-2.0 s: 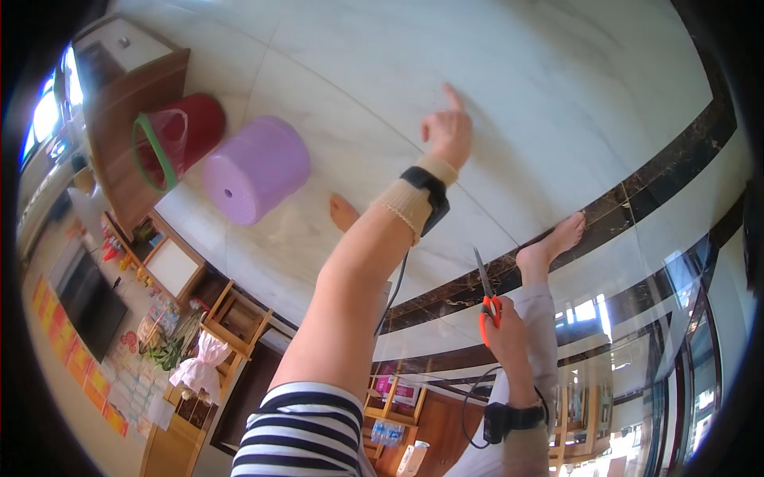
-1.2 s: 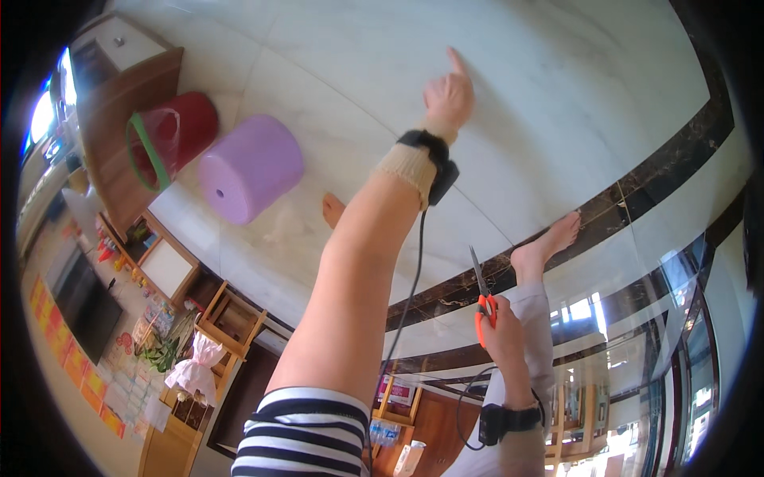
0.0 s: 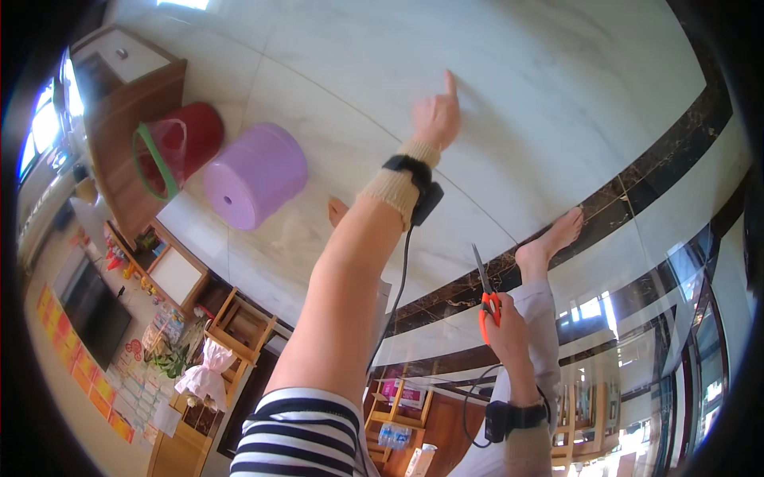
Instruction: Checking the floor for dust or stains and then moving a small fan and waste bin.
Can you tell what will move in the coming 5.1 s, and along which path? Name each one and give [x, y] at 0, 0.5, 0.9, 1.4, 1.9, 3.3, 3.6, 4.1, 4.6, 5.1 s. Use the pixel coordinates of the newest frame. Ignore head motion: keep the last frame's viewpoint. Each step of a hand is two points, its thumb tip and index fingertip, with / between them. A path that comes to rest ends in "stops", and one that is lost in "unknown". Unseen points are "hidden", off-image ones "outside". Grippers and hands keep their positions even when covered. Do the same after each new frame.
orange-handled scissors: [487, 292] [491, 293] [496, 294] [496, 296] [490, 294] [489, 293] [488, 294] [489, 299] [479, 296] [464, 289]
left hand: [446, 109]/[443, 72] [431, 200]/[403, 179] [458, 142]/[419, 128] [457, 168]/[424, 158] [423, 158]/[403, 136] [433, 141]/[412, 107] [418, 120]/[412, 103] [421, 109]/[422, 105] [366, 106]/[366, 107] [143, 178]/[141, 176]
right hand: [488, 313]/[500, 296] [490, 313]/[502, 296] [494, 314]/[506, 298] [495, 314]/[507, 298] [490, 313]/[502, 297] [488, 313]/[501, 297] [488, 315]/[500, 297] [490, 321]/[501, 302] [480, 317]/[491, 300] [464, 304]/[472, 296]

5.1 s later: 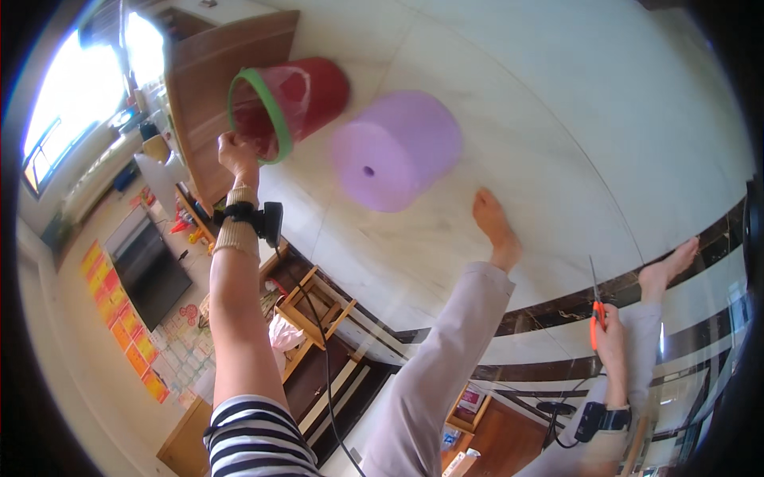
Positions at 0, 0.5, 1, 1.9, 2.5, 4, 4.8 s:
left hand: [237, 135]/[234, 133] [264, 97]/[255, 95] [586, 149]/[589, 108] [599, 156]/[574, 115] [548, 165]/[573, 134] [544, 168]/[527, 137] [469, 174]/[479, 165]

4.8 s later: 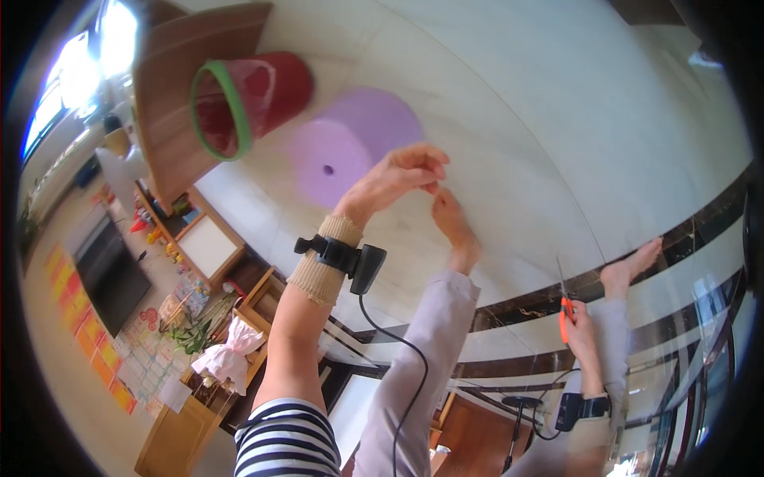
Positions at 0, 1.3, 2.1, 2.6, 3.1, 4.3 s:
orange-handled scissors: [565, 299] [558, 303] [561, 304] [567, 303] [567, 296] [579, 287]
left hand: [435, 175]/[445, 166] [490, 193]/[478, 176] [499, 141]/[484, 136] [507, 85]/[492, 77] [485, 47]/[484, 27] [490, 42]/[477, 10]
right hand: [563, 314]/[568, 305] [558, 318]/[563, 308] [559, 322]/[566, 309] [565, 321]/[572, 308] [566, 317]/[573, 302] [577, 308]/[585, 294]

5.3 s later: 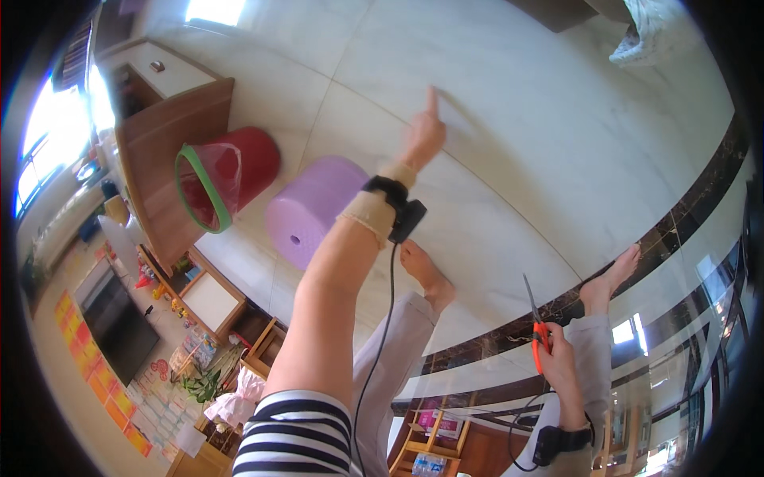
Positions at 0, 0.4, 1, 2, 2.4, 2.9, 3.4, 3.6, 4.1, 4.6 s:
orange-handled scissors: [538, 323] [541, 326] [541, 323] [540, 324] [544, 325] [545, 326] [545, 328] [545, 327] [550, 319] [463, 225]
left hand: [434, 123]/[422, 86] [457, 124]/[435, 89] [422, 112]/[414, 78] [452, 124]/[444, 83] [447, 147]/[436, 108] [432, 115]/[427, 79] [455, 141]/[440, 114] [447, 133]/[433, 116] [455, 136]/[446, 133] [471, 206]/[487, 214]
right hand: [539, 342]/[547, 327] [541, 345]/[549, 329] [542, 342]/[551, 327] [543, 344]/[550, 328] [544, 345]/[552, 329] [546, 345]/[553, 330] [546, 347]/[553, 330] [546, 347]/[554, 331] [551, 340]/[559, 322] [476, 246]/[482, 225]

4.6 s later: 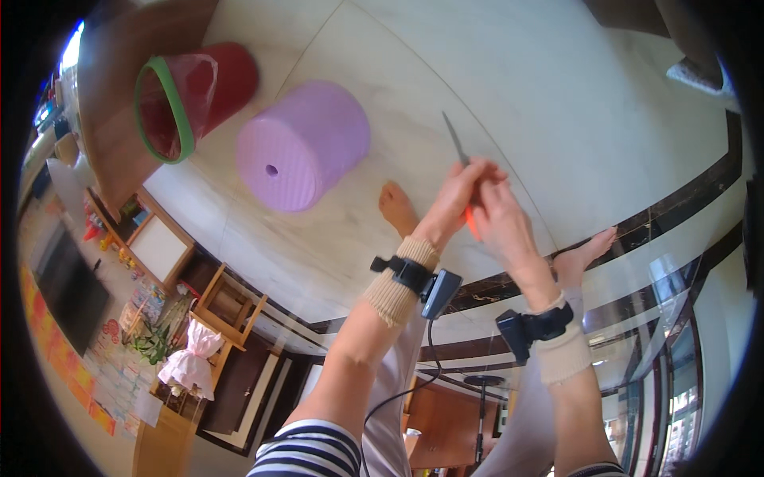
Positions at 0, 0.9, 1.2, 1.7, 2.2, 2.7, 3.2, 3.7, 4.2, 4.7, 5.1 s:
orange-handled scissors: [468, 175] [489, 258] [492, 250] [453, 242] [446, 229] [455, 234] [425, 221] [430, 223] [447, 227] [439, 216] [415, 213]
left hand: [481, 157]/[493, 169] [493, 242]/[510, 244] [499, 237]/[515, 239] [454, 222]/[472, 221] [445, 213]/[462, 211] [455, 217]/[474, 214] [420, 205]/[439, 199] [428, 206]/[447, 203] [450, 211]/[469, 210] [436, 200]/[456, 195] [409, 196]/[429, 191]
right hand: [480, 199]/[489, 179] [487, 57]/[452, 37] [510, 85]/[474, 59] [472, 106]/[489, 66] [506, 99]/[484, 65] [448, 37]/[460, 37] [166, 89]/[173, 70] [493, 78]/[475, 54] [473, 70]/[473, 64] [333, 2]/outside [149, 117]/[147, 108]

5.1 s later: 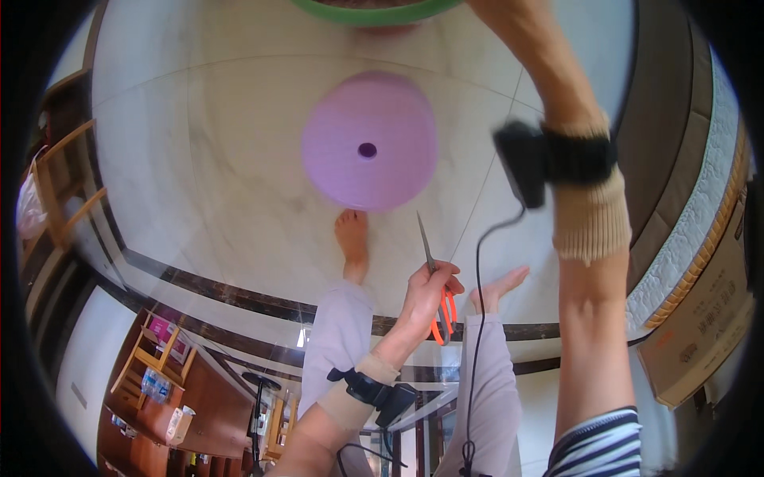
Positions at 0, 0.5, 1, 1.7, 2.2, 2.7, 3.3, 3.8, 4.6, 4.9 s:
orange-handled scissors: [436, 278] [446, 288] [451, 296] [450, 299] [448, 297] [450, 298] [452, 290] [441, 274] [448, 286] [455, 277]
left hand: [445, 268]/[454, 271] [458, 281]/[464, 284] [461, 290]/[468, 293] [460, 292]/[467, 295] [459, 289]/[467, 293] [460, 290]/[467, 294] [462, 281]/[470, 285] [451, 264]/[459, 267] [459, 277]/[466, 280] [463, 270]/[470, 272]
right hand: outside [498, 196]/[509, 192] [495, 190]/[506, 191] [497, 187]/[510, 188] [497, 188]/[510, 189] [496, 190]/[501, 201] [536, 171]/[532, 175] outside [486, 157]/[490, 133] [509, 123]/[509, 124]

